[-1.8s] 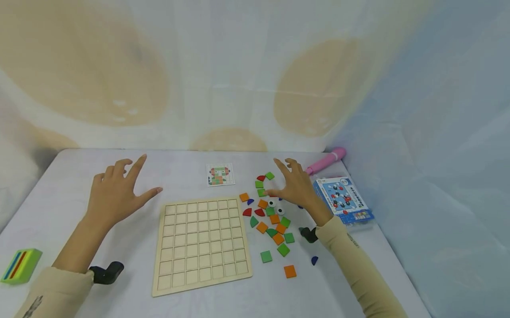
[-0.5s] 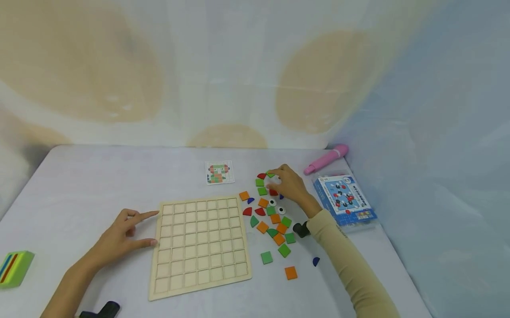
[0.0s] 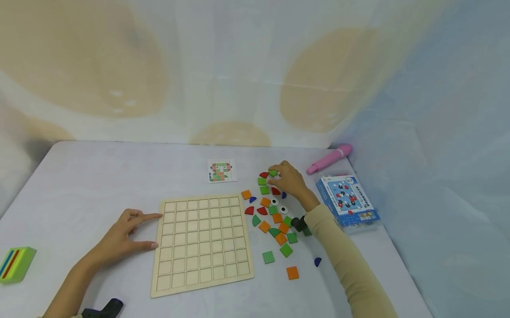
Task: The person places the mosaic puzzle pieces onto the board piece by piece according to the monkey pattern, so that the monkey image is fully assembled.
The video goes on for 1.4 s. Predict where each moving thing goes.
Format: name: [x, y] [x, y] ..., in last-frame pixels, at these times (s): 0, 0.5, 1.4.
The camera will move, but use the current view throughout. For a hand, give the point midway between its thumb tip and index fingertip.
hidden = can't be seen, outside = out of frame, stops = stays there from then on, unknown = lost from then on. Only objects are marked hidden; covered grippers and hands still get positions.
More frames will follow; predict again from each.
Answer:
red quarter-circle tile: [264, 175] [264, 175] [248, 177]
right hand: [269, 176] [268, 175] [250, 179]

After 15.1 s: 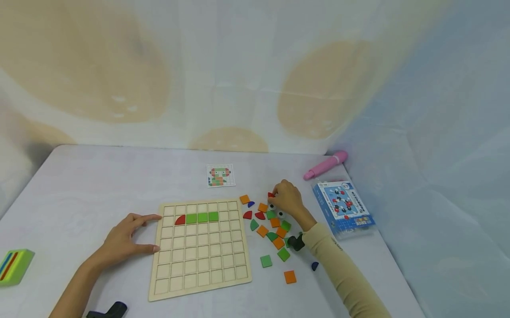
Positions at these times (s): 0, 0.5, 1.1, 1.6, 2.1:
red quarter-circle tile: [272, 195] [237, 207] [223, 213] stops
right hand: [271, 198] [238, 211] [225, 217] [225, 219] [242, 211]

